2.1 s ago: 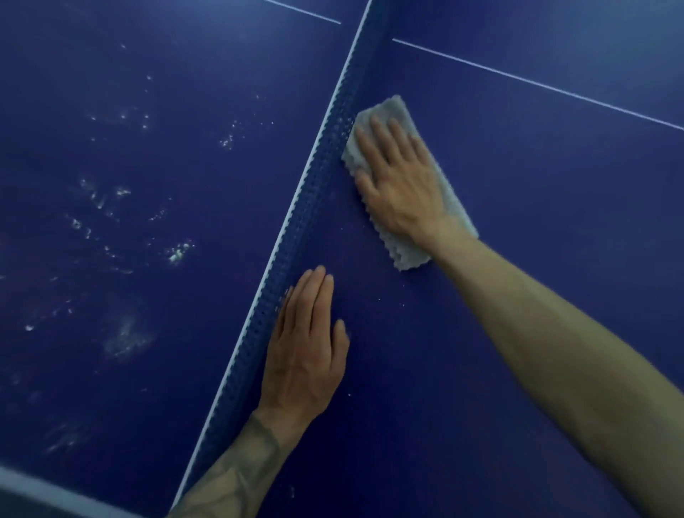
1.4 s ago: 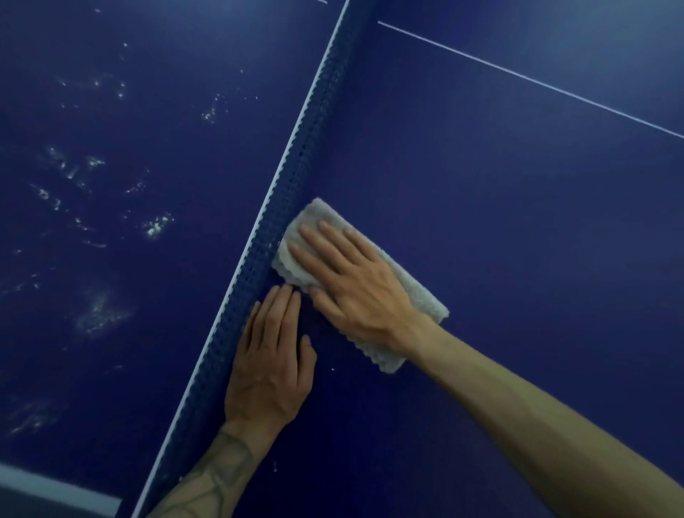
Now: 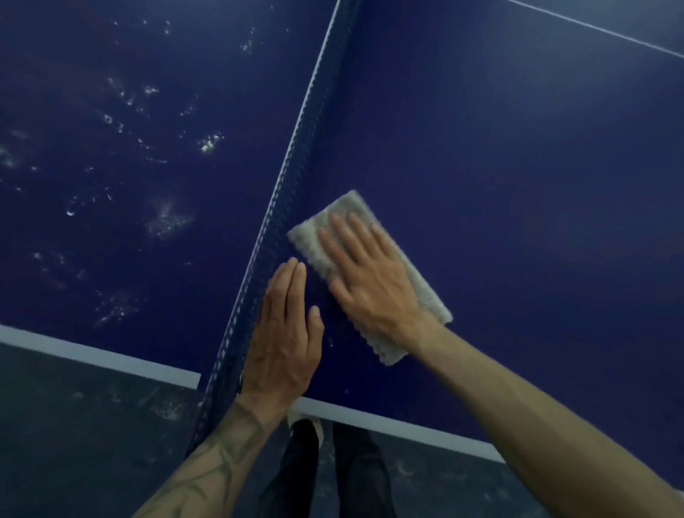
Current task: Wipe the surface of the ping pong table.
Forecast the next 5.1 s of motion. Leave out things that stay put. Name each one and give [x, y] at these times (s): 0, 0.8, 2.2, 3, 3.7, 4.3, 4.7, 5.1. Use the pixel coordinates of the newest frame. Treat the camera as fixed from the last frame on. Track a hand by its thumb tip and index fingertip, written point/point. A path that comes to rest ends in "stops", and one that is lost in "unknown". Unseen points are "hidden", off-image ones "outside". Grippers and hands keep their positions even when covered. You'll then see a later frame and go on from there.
grey cleaning cloth: [370, 278] [462, 369] [292, 411] outside [121, 261] [241, 111] [305, 12] [321, 32]
left hand: [309, 305]/[295, 265] [308, 338]/[302, 302] [259, 504]/[259, 462] outside [10, 259]/[23, 204] [120, 67]/[142, 35] [160, 31]/[173, 7] [181, 37]/[187, 9]
right hand: [334, 270]/[328, 225] [441, 340]/[457, 297] [262, 423]/[258, 403] outside/[105, 509] [113, 238]/[146, 209] [261, 63]/[284, 61] outside outside

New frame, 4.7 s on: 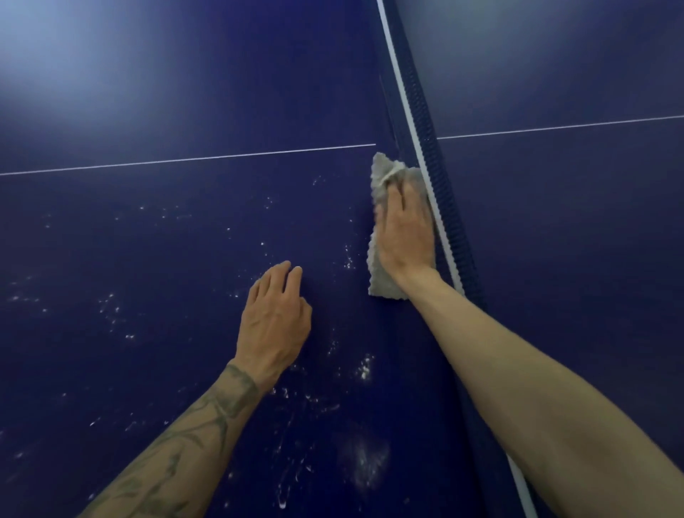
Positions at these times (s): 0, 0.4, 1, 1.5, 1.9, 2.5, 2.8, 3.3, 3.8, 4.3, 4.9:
grey cleaning cloth: [401, 229] [399, 224] [390, 196] [374, 187] [362, 213] [371, 211] [396, 248] [387, 249] [352, 246] [387, 267] [352, 313]
left hand: [295, 298]/[290, 269] [297, 284]/[287, 255] [297, 285]/[288, 256] [297, 286]/[289, 256] [295, 285]/[288, 255] [295, 285]/[288, 255] [296, 284]/[287, 255] [290, 295]/[279, 267] [268, 338]/[256, 308] stops
right hand: [385, 204]/[396, 178] [375, 201]/[392, 177] [369, 171]/[382, 144] [352, 164]/[361, 136] [334, 199]/[332, 168] [347, 188]/[357, 159] [373, 226]/[380, 195] [364, 225]/[372, 195] [328, 224]/[336, 191] [362, 240]/[375, 209] [324, 287]/[336, 250]

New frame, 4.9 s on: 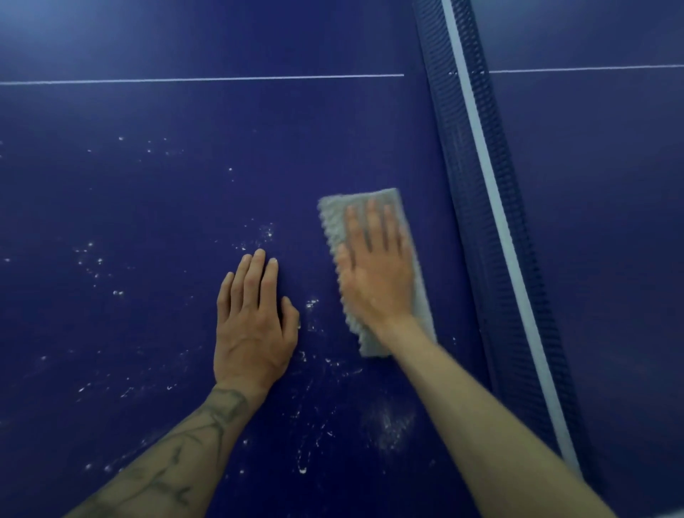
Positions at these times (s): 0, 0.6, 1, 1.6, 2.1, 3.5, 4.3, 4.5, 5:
grey cleaning cloth: [377, 272] [369, 335] [387, 341] [386, 412] [415, 423] [451, 494] [391, 497] outside outside
left hand: [280, 298]/[263, 262] [278, 298]/[264, 262] [277, 326]/[265, 292] [286, 409]/[271, 367] [287, 408]/[273, 366] [277, 461]/[263, 416] [266, 486]/[252, 439] stops
right hand: [346, 242]/[360, 200] [336, 314]/[339, 269] [355, 314]/[364, 269] [345, 393]/[344, 346] [375, 401]/[376, 355] [415, 461]/[420, 411] [356, 464]/[374, 414] outside/[398, 475] [446, 514]/[457, 463]

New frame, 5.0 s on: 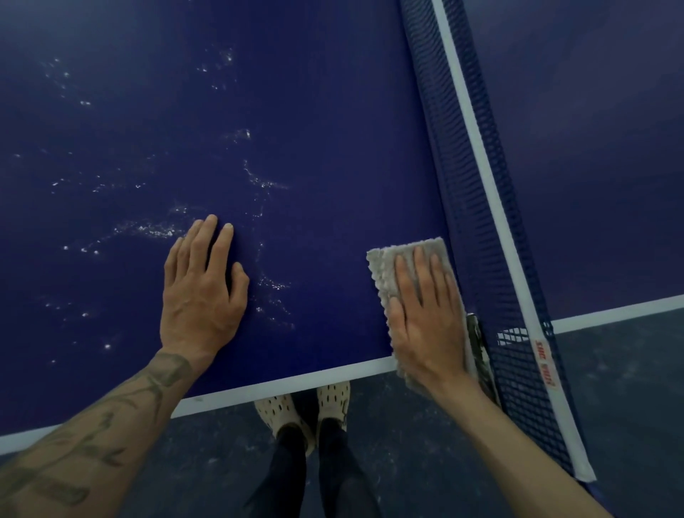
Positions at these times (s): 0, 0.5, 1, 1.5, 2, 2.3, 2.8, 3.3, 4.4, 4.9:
grey cleaning cloth: [421, 317] [350, 317] [281, 310] [265, 273] [257, 243] [221, 228] [221, 184] [227, 129] [177, 84] [184, 48]
left hand: [232, 263]/[219, 225] [231, 261]/[220, 225] [136, 229]/[122, 190] [133, 230]/[124, 194] [133, 232]/[125, 193] [126, 229]/[121, 192] [112, 179]/[96, 142] [115, 148]/[96, 111] [116, 150]/[98, 114] [116, 153]/[99, 118]
right hand: [399, 298]/[409, 255] [320, 296]/[331, 253] [252, 279]/[267, 235] [239, 243]/[255, 200] [228, 217]/[238, 173] [191, 198]/[210, 153] [186, 151]/[205, 108] [191, 95]/[208, 54] [135, 68]/[132, 27] [141, 30]/outside

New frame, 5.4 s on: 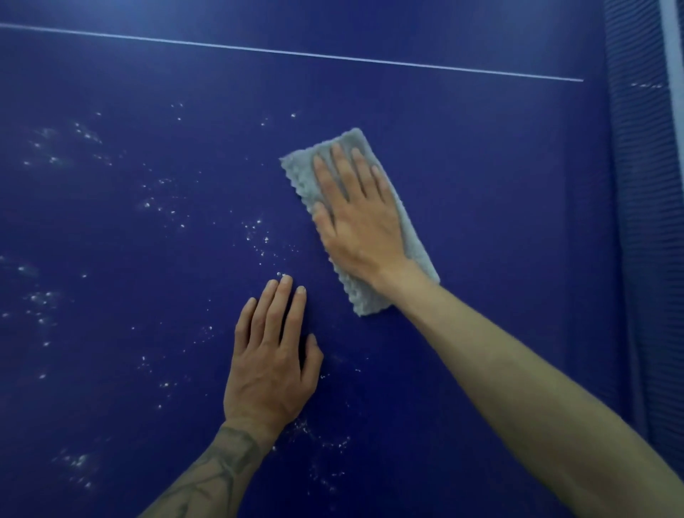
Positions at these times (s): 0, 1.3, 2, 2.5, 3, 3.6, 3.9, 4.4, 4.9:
grey cleaning cloth: [359, 221] [336, 227] [292, 328] [305, 351] [302, 370] [275, 430] [348, 397] [365, 435] [422, 472]
left hand: [304, 334]/[291, 289] [223, 333]/[205, 289] [220, 334]/[204, 289] [216, 335]/[203, 290] [212, 336]/[205, 291] [188, 425]/[173, 377] [189, 426]/[175, 376] [187, 427]/[175, 378] [183, 442]/[171, 395]
right hand: [321, 201]/[326, 152] [300, 195]/[321, 148] [251, 308]/[258, 256] [267, 327]/[280, 275] [266, 342]/[284, 290] [233, 405]/[241, 352] [315, 358]/[348, 312] [333, 395]/[360, 346] [391, 432]/[420, 384]

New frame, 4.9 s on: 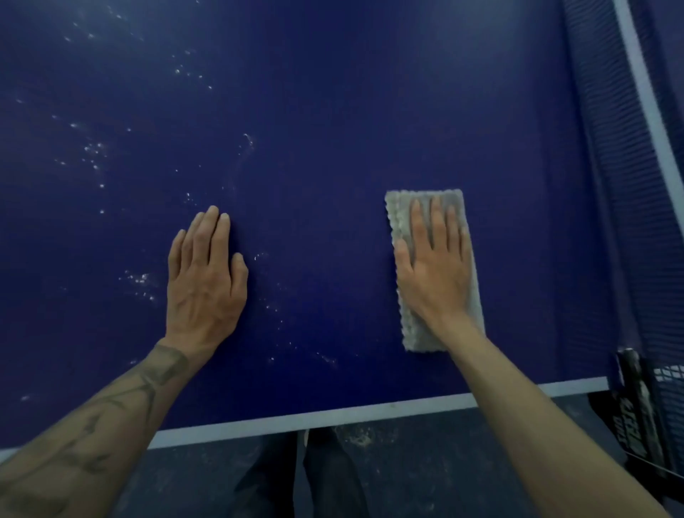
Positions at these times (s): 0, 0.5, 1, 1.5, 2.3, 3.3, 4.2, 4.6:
grey cleaning cloth: [434, 270] [416, 294] [376, 341] [303, 360] [176, 326] [203, 232] [250, 138] [255, 126]
left hand: [231, 255]/[217, 218] [228, 307]/[214, 268] [227, 306]/[214, 268] [130, 305]/[122, 265] [102, 303]/[96, 263] [102, 234]/[84, 198] [107, 188]/[91, 151] [96, 158]/[77, 120]
right hand: [405, 241]/[425, 200] [383, 267]/[397, 223] [341, 315]/[353, 270] [267, 334]/[283, 286] [143, 292]/[168, 246] [165, 203]/[184, 158] [220, 104]/[246, 65] [222, 95]/[240, 54]

